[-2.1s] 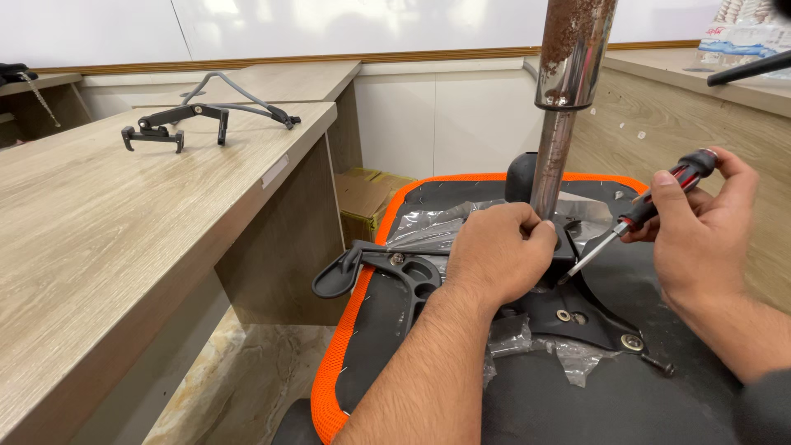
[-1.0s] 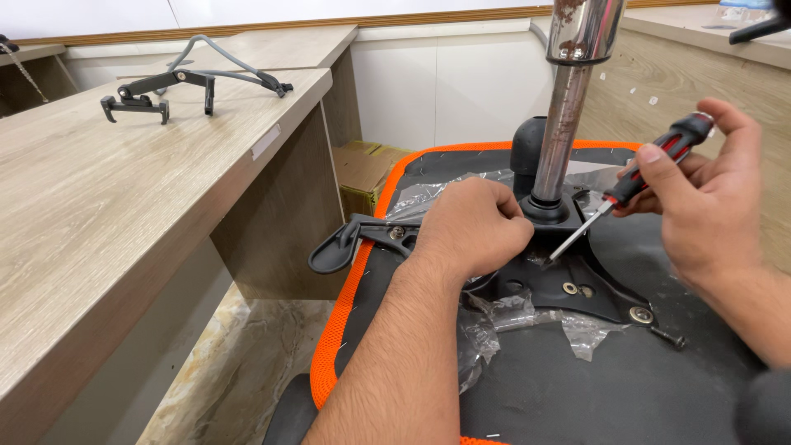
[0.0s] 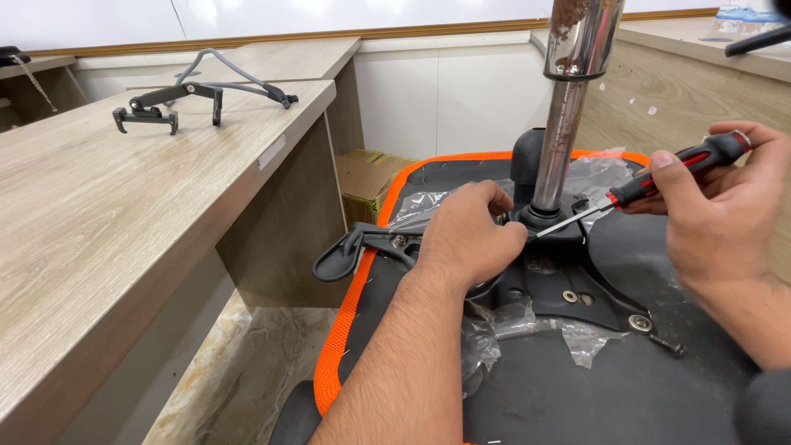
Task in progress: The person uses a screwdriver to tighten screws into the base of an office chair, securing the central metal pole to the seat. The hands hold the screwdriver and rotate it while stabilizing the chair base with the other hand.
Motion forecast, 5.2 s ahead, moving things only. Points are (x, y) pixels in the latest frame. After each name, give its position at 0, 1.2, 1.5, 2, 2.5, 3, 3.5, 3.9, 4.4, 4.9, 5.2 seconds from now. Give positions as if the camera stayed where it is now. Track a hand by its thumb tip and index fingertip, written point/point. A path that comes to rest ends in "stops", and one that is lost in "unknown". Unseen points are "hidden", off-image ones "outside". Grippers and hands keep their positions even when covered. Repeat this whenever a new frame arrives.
red and black screwdriver: (643, 185) (699, 186) (696, 183) (663, 169) (662, 163) (646, 167) (652, 168) (636, 173) (653, 169) stops
left hand: (512, 233)/(505, 208) (557, 246)/(557, 230) stops
right hand: (667, 154)/(716, 135) (741, 148)/(753, 163) (729, 154)/(773, 152) (665, 156)/(725, 124) (664, 161)/(726, 123) (639, 170)/(686, 131) (651, 164)/(701, 137) (624, 178)/(658, 151) (658, 159)/(712, 135) (654, 164)/(703, 148) (657, 163)/(706, 148)

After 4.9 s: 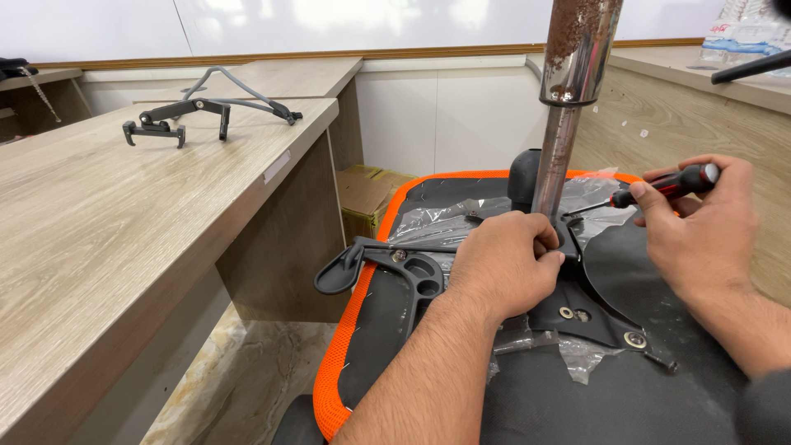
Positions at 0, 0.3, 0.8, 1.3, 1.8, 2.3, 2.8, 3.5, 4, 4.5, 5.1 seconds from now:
red and black screwdriver: (643, 193) (644, 195) (685, 200) (665, 206) (680, 215) (690, 216) (670, 235) (664, 233) (643, 228) (633, 222) (622, 223)
small metal washer: (566, 313) (566, 313) (566, 313) (566, 313) (566, 313) (566, 313) (566, 313) (566, 313) (566, 313) (566, 313) (589, 326)
left hand: (555, 258)/(550, 250) (556, 261)/(549, 250) (562, 249)/(545, 236) (571, 241)/(551, 248) (587, 297)/(572, 290) (582, 285)/(563, 280) (597, 317)/(593, 303) (610, 326)/(598, 306) (607, 332)/(597, 305) (621, 298)/(612, 278) (623, 287)/(605, 276)
right hand: (643, 187)/(689, 173) (647, 185)/(692, 172) (729, 158)/(737, 181) (700, 163)/(723, 182) (734, 158)/(746, 141) (769, 163)/(748, 156) (731, 166)/(708, 159) (720, 161)/(706, 155) (720, 126)/(652, 185) (714, 158)/(631, 176) (628, 181)/(604, 183)

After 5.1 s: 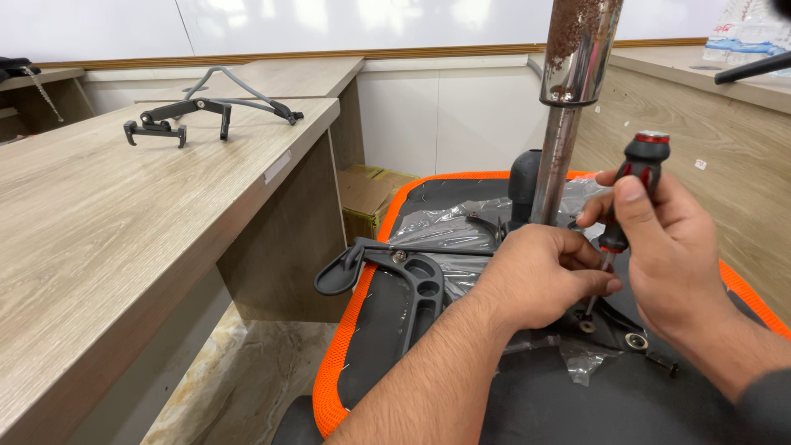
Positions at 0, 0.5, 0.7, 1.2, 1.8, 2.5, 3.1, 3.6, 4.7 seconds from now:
red and black screwdriver: (620, 222) (616, 221) (615, 220) (607, 220) (605, 218) (600, 219) (603, 221) (606, 224) (622, 225)
small metal washer: (587, 326) (588, 315) (588, 314) (578, 315) (576, 313) (571, 317) (574, 320) (582, 322) (586, 317)
left hand: (621, 287)/(604, 276) (613, 292)/(586, 281) (614, 283)/(605, 277) (602, 278)/(601, 278) (609, 287)/(582, 280) (603, 292)/(578, 284) (616, 291)/(603, 282) (608, 305)/(602, 289) (600, 303)/(587, 283)
right hand: (626, 181)/(602, 182) (591, 209)/(592, 196) (590, 207)/(593, 194) (587, 208)/(597, 188) (574, 220)/(592, 191) (571, 224)/(587, 202) (591, 207)/(590, 197) (647, 176)/(589, 192) (671, 157)/(617, 177)

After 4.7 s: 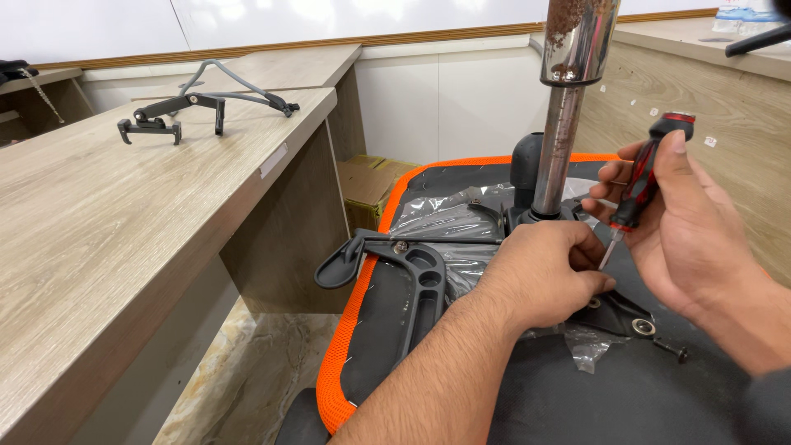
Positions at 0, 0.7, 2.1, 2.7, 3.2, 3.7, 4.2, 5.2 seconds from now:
red and black screwdriver: (630, 208) (618, 205) (611, 202) (611, 201) (614, 202) (616, 203) (609, 203) (610, 205)
left hand: (608, 289)/(595, 268) (611, 275)/(590, 262) (618, 275)/(595, 261) (610, 285)/(581, 271) (615, 278)/(593, 263) (606, 291)/(580, 278) (618, 273)/(596, 258) (614, 283)/(586, 264)
right hand: (683, 134)/(625, 157) (649, 153)/(623, 161) (589, 198)/(602, 167) (587, 202)/(597, 170) (588, 199)/(593, 170) (594, 193)/(603, 162) (600, 186)/(607, 165) (626, 167)/(615, 160)

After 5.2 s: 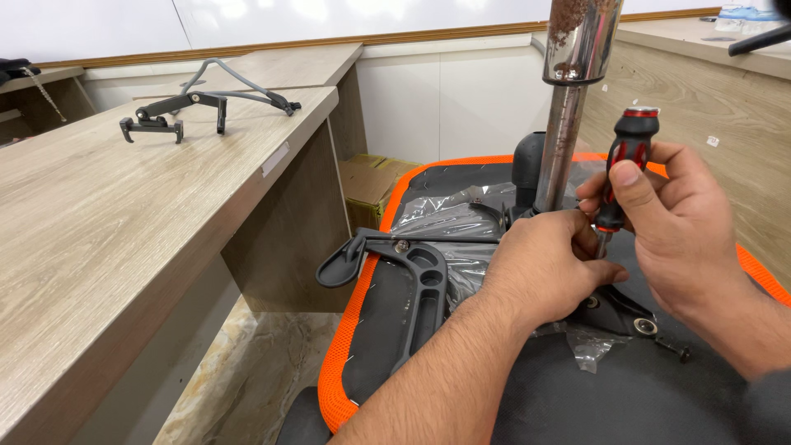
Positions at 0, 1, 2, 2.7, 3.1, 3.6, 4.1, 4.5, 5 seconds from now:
red and black screwdriver: (612, 204) (606, 201) (639, 172) (636, 174) (671, 168) (697, 168) (680, 253) (674, 268) (657, 248)
small metal washer: (592, 302) (590, 301) (530, 234) (522, 215) (505, 203) (536, 205) (571, 208) (579, 216) (599, 194)
left hand: (616, 282)/(587, 263) (614, 257)/(597, 249) (508, 208)/(516, 189) (524, 227)/(523, 215) (506, 204)/(510, 204) (521, 201)/(520, 201) (564, 215)/(563, 209) (570, 226)/(572, 220) (578, 228)/(571, 222)
right hand: (628, 166)/(617, 158) (616, 167)/(591, 171) (665, 146)/(739, 105) (679, 146)/(726, 127) (730, 143)/(738, 144) (761, 169)/(708, 181) (606, 189)/(602, 202) (600, 204)/(596, 226) (621, 193)/(617, 203)

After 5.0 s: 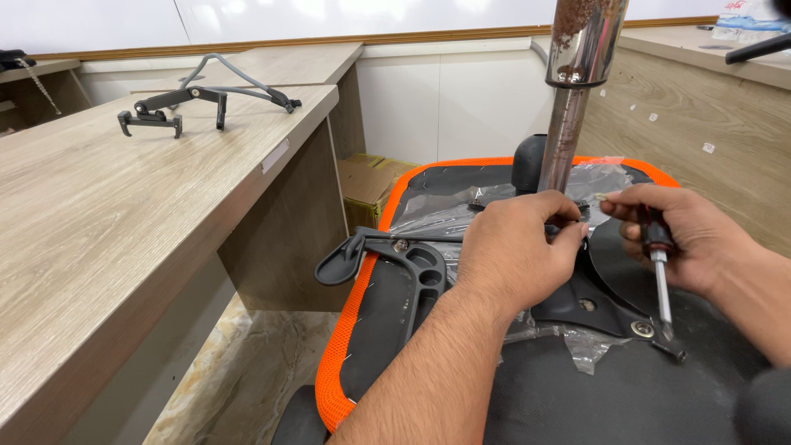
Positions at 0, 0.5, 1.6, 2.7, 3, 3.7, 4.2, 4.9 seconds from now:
red and black screwdriver: (658, 251) (628, 223) (631, 164) (649, 204) (661, 216) (698, 215) (706, 214) (712, 213)
left hand: (581, 229)/(574, 223) (576, 229)/(570, 228) (572, 206)/(556, 212) (618, 260)/(583, 261) (634, 321)/(609, 292) (634, 331)/(629, 319) (652, 348)/(638, 326) (655, 346)/(644, 330)
right hand: (622, 196)/(618, 205) (617, 185)/(620, 187) (703, 103)/(707, 104) (703, 137)/(679, 150) (732, 132)/(687, 147) (776, 133)/(720, 141) (780, 135)/(728, 145) (784, 139)/(730, 144)

